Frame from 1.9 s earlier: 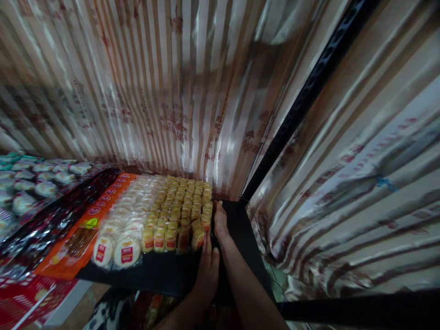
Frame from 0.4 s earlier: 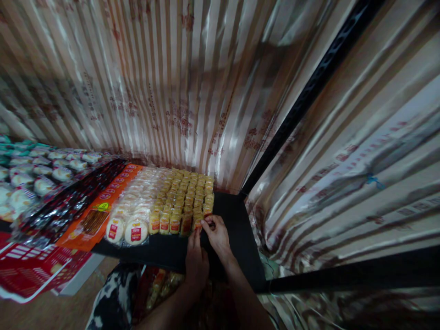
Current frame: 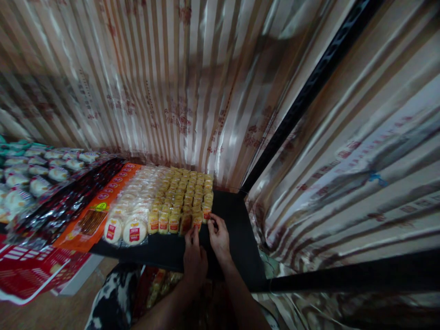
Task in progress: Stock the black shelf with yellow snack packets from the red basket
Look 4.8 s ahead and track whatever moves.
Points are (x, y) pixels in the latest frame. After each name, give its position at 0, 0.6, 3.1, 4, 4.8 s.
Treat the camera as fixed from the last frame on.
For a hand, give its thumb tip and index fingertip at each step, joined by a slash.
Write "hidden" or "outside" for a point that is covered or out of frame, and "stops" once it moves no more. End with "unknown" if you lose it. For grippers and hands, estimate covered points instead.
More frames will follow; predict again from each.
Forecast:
yellow snack packet with red label: hidden hidden (182, 308) (216, 251) (207, 220)
left hand: (199, 248)/(197, 227) (199, 250)/(197, 227) (167, 305)/(173, 286) (204, 270)/(205, 245) (204, 243)/(206, 229)

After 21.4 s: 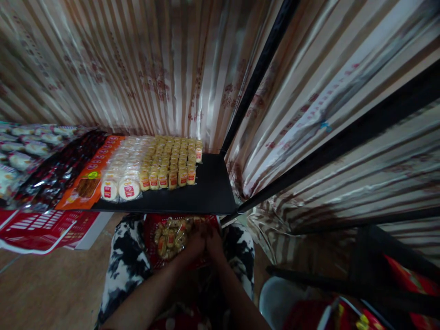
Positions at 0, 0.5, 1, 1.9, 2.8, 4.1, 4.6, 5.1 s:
yellow snack packet with red label: hidden hidden (197, 228) (191, 228) (202, 200) (201, 159) stops

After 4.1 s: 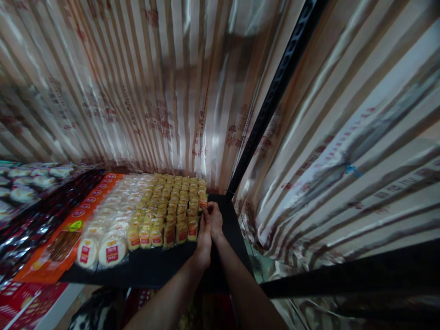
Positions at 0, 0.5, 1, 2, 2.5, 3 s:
right hand: (205, 208)/(206, 208) (204, 207)/(205, 208) (209, 215)/(210, 213) unknown

